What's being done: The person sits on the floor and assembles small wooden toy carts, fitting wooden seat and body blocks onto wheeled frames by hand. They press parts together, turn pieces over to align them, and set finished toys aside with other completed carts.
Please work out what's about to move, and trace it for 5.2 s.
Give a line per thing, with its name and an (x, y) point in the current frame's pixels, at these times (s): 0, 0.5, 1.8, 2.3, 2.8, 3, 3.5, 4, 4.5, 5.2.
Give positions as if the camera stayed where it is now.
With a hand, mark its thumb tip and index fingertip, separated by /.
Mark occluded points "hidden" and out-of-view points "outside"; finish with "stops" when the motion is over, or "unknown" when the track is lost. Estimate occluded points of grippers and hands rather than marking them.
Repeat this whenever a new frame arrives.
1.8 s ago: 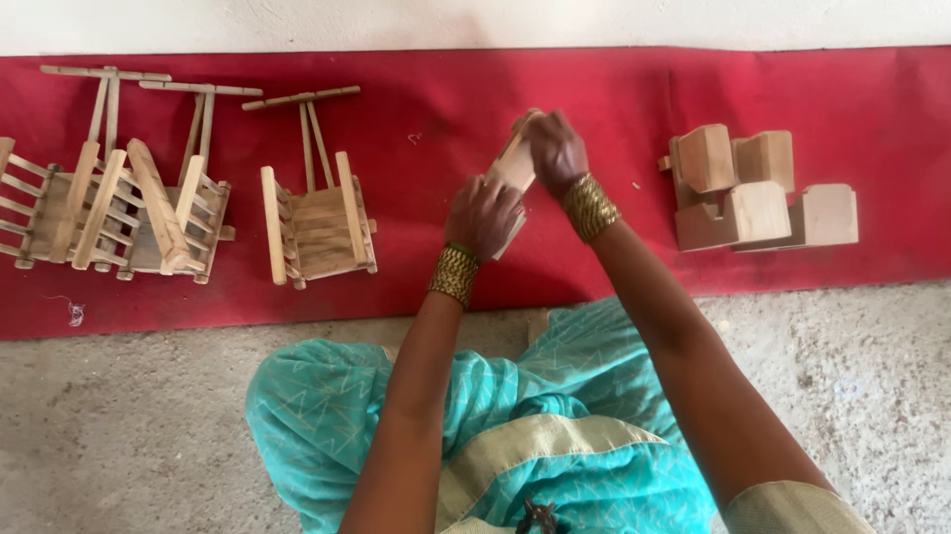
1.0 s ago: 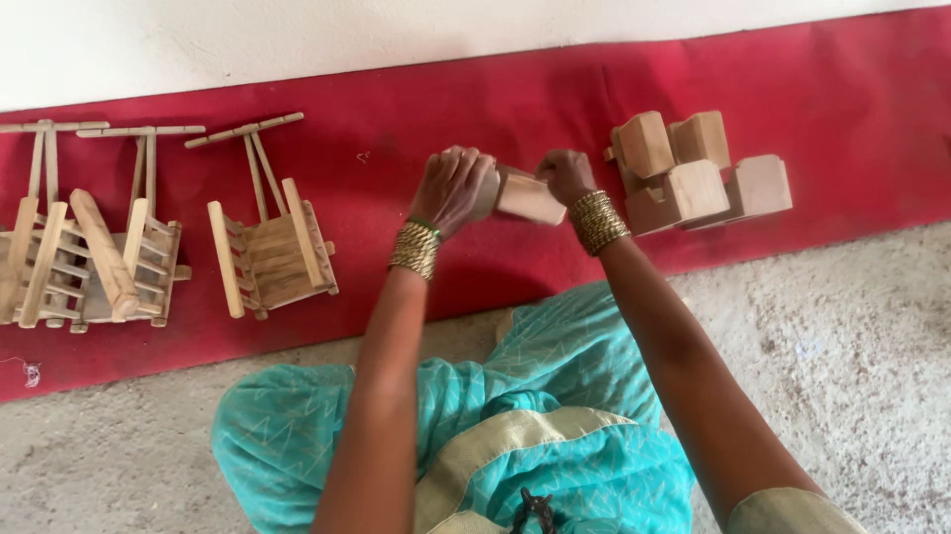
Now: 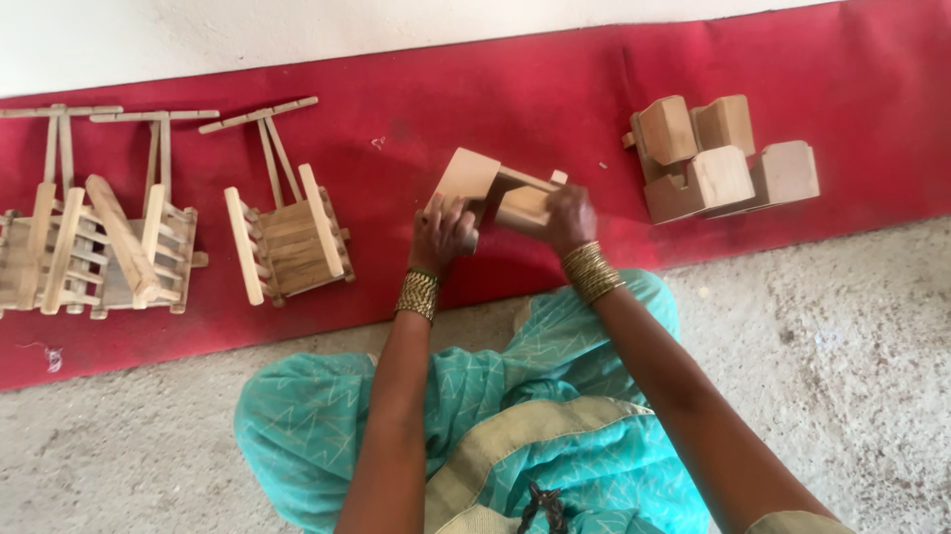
wooden toy truck body: (498, 194) (490, 194) (484, 190) (488, 187) (489, 176) (490, 179) (484, 174) (477, 162) (468, 160) (449, 157)
left hand: (482, 220)/(475, 201) (477, 224)/(472, 208) (469, 220)/(480, 194) (455, 222)/(478, 188) (481, 221)/(436, 159) (478, 228)/(437, 165) (468, 223)/(427, 160) (461, 211)/(426, 154) (454, 206)/(414, 152) (446, 196)/(399, 167)
right hand: (540, 200)/(547, 203) (503, 159)/(513, 168) (450, 170)/(451, 178) (487, 154)/(481, 166) (558, 123)/(555, 113) (551, 106)/(546, 98) (549, 70)/(538, 74) (532, 90)/(527, 92) (505, 149)/(502, 144) (484, 153)/(482, 150)

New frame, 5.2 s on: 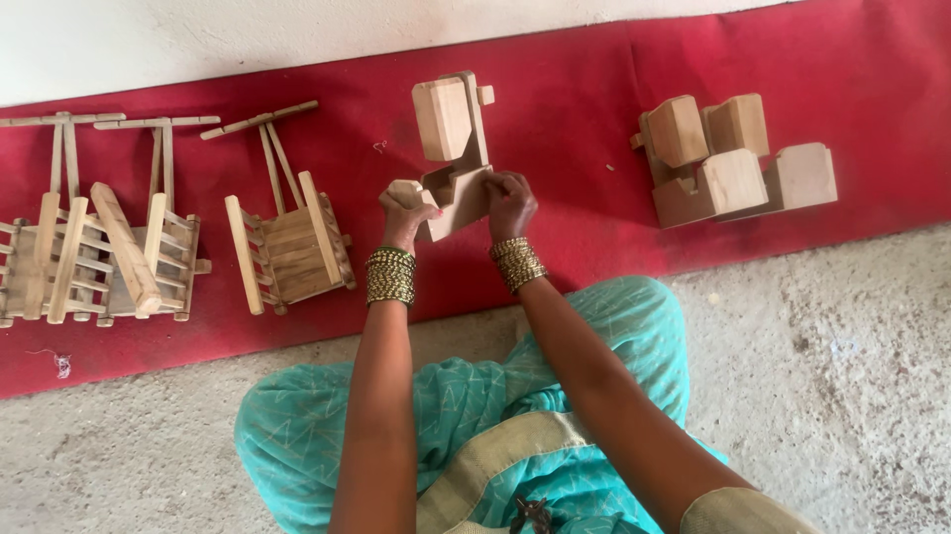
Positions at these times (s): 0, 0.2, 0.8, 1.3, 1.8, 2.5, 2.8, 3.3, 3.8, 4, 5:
wooden toy truck body: (449, 163) (448, 161) (450, 184) (459, 192) (508, 154) (760, 81) (949, 110) (838, 143) (824, 151) stops
wooden toy cart with railings: (293, 252) (293, 252) (293, 252) (293, 252) (293, 252) (293, 252) (293, 252) (291, 250) (346, 217) (412, 195) (464, 203)
left hand: (446, 204)/(398, 173) (443, 207)/(395, 172) (433, 246)/(412, 182) (444, 259)/(409, 187) (523, 167)/(504, 135) (662, 221)/(677, 169) (458, 206)/(451, 176) (355, 241)/(315, 215) (411, 213)/(383, 195) (474, 209)/(453, 190) (458, 219)/(421, 197)
right hand: (484, 160)/(482, 156) (483, 170)/(482, 170) (486, 144)/(474, 135) (488, 191)/(478, 182) (568, 205)/(554, 194) (885, 106)/(843, 90) outside (902, 156)/(878, 157) unknown

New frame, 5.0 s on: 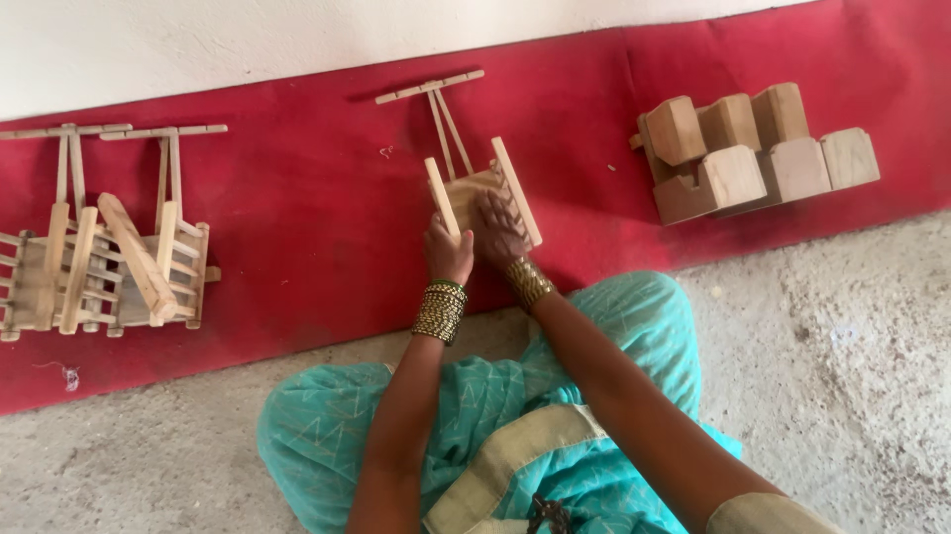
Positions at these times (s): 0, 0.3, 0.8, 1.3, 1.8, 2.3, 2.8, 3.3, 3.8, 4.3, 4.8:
left hand: (474, 217)/(437, 197) (468, 203)/(428, 177) (467, 204)/(429, 175) (467, 212)/(433, 188) (468, 207)/(433, 189) (466, 210)/(433, 190) (466, 213)/(434, 201) (460, 206)/(429, 192) (450, 208)/(432, 192) (466, 218)/(425, 197) (462, 219)/(431, 183)
right hand: (467, 210)/(466, 171) (474, 222)/(469, 175) (452, 225)/(432, 196) (463, 198)/(458, 190) (455, 178)/(453, 182) (451, 158)/(450, 166) (483, 221)/(482, 218) (480, 214)/(483, 208) (435, 163)/(431, 168) (473, 255)/(477, 257) (525, 229)/(531, 235)

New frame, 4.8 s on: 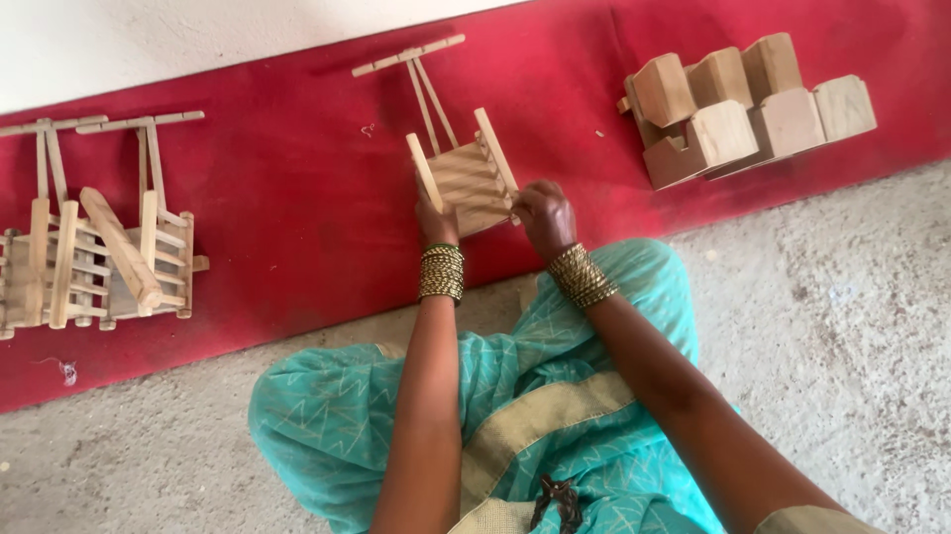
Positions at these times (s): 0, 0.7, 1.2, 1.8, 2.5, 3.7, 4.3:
wooden toy cart with railings: (467, 182) (469, 184) (467, 181) (465, 185) (453, 171) (403, 155) (416, 157)
left hand: (447, 192)/(412, 156) (449, 192)/(413, 165) (465, 196)/(417, 172) (457, 195)/(423, 175) (435, 221)/(423, 194) (417, 212)/(391, 194) (417, 208)/(391, 189)
right hand: (510, 198)/(516, 203) (496, 156)/(504, 165) (430, 192)/(434, 198) (408, 178)/(416, 186) (501, 171)/(495, 156) (446, 125)/(451, 137) (442, 134)/(447, 140)

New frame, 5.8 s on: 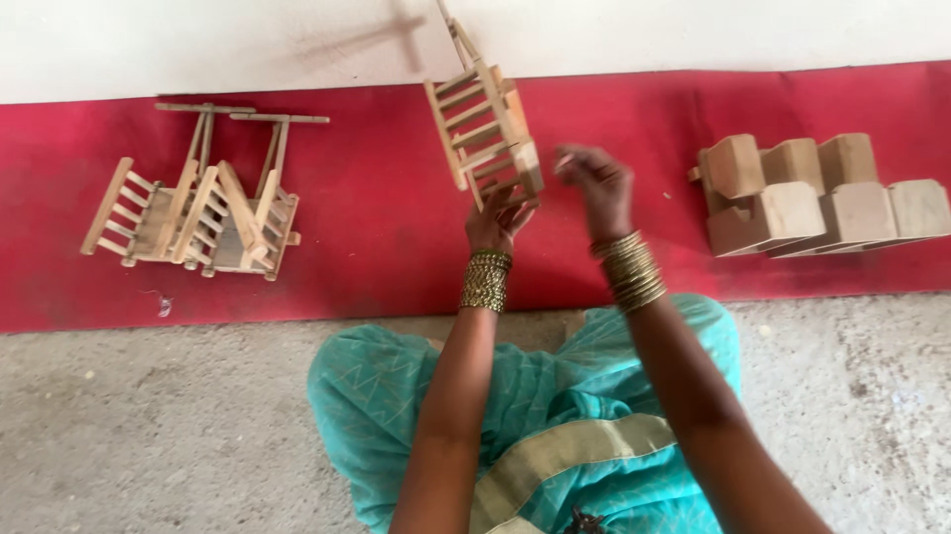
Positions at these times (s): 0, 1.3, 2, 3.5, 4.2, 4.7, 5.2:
wooden toy cart with railings: (486, 136) (544, 171) (717, 181) (786, 99) (713, 114) (697, 116) (706, 117)
long wooden stick: (242, 211) (242, 211) (242, 211) (242, 211) (242, 211) (247, 204) (369, 116)
left hand: (493, 188)/(496, 178) (510, 203)/(502, 178) (643, 264)/(623, 193) (321, 202)/(290, 184) (318, 194)/(295, 173) (269, 243)/(246, 251) (399, 170)/(399, 179)
right hand: (566, 155)/(560, 146) (594, 167)/(582, 166) (686, 151)/(701, 153) (825, 39)/(842, 55) (701, 48)/(719, 60) (726, 57)/(718, 73) (550, 123)/(535, 135)

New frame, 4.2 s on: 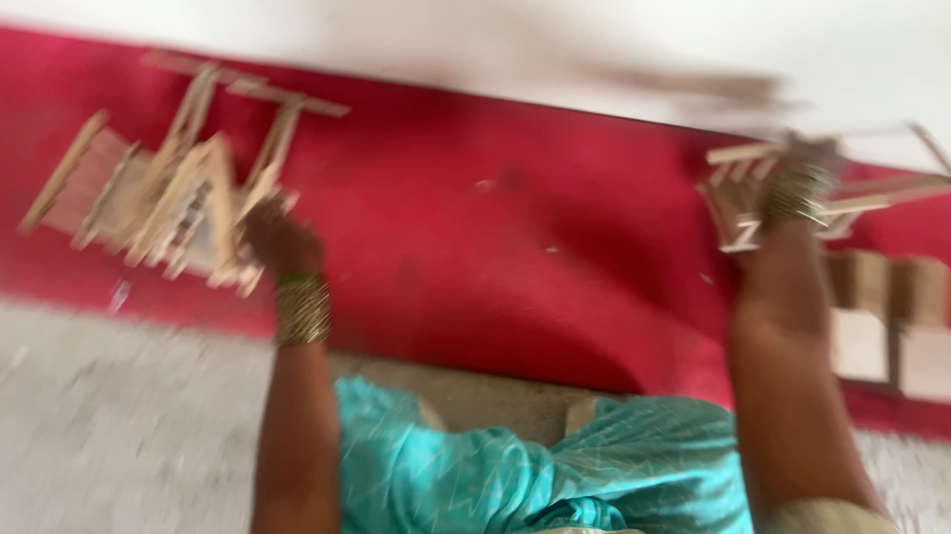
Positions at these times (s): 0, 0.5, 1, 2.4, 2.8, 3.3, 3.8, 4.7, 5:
wooden toy cart with railings: (215, 230) (215, 230) (215, 230) (215, 230) (215, 230) (215, 230) (276, 266) (497, 291) (503, 284)
long wooden stick: (221, 205) (217, 201) (375, 141) (692, 229) (947, 284) (863, 269) (854, 303) stops
left hand: (304, 208)/(279, 179) (237, 252)/(208, 256) (402, 210)/(401, 213) (538, 314)/(540, 328) (491, 283)/(499, 289) (390, 210)/(383, 207) (331, 233)/(304, 237) (472, 232)/(443, 204) (499, 253)/(479, 230)
right hand: (778, 122)/(795, 140) (806, 141)/(793, 160) (592, 190)/(570, 195) (625, 236)/(618, 235) (855, 238)/(840, 248) (896, 271)/(888, 275) (892, 264)/(875, 257) (523, 286)/(502, 260) (501, 301)/(494, 281)

